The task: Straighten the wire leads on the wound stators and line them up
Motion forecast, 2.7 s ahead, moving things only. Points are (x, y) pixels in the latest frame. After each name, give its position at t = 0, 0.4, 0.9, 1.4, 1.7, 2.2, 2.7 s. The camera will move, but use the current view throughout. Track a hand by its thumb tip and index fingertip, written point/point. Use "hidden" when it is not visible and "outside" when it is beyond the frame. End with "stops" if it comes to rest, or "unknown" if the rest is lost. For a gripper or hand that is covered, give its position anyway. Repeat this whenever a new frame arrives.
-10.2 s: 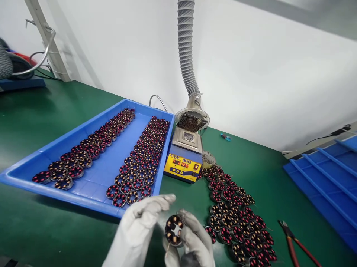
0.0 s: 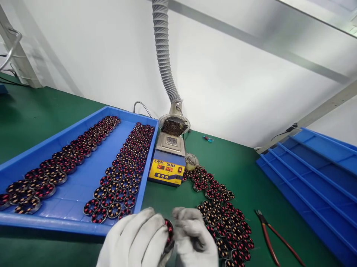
wound stator with red coils: (167, 234) (166, 228) (169, 233) (165, 233) (164, 232) (164, 227) (159, 235)
left hand: (159, 234)/(161, 225) (157, 240)/(160, 222) (152, 232)/(157, 212) (147, 216)/(152, 215) (156, 228)/(156, 229) (147, 220)/(149, 211) (151, 223)/(154, 226)
right hand: (184, 222)/(187, 226) (162, 235)/(159, 212) (178, 230)/(159, 215) (173, 229)/(156, 216) (168, 223)/(158, 213) (170, 221)/(153, 213) (165, 221)/(146, 217)

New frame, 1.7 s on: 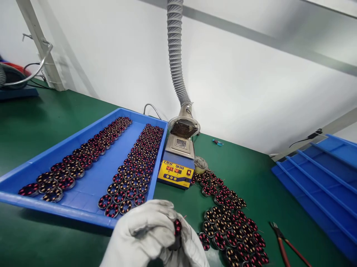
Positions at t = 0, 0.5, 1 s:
left hand: (168, 227)/(169, 229) (158, 219)/(161, 211) (163, 222)/(166, 226)
right hand: (179, 225)/(169, 213) (181, 223)/(163, 214) (176, 222)/(157, 217)

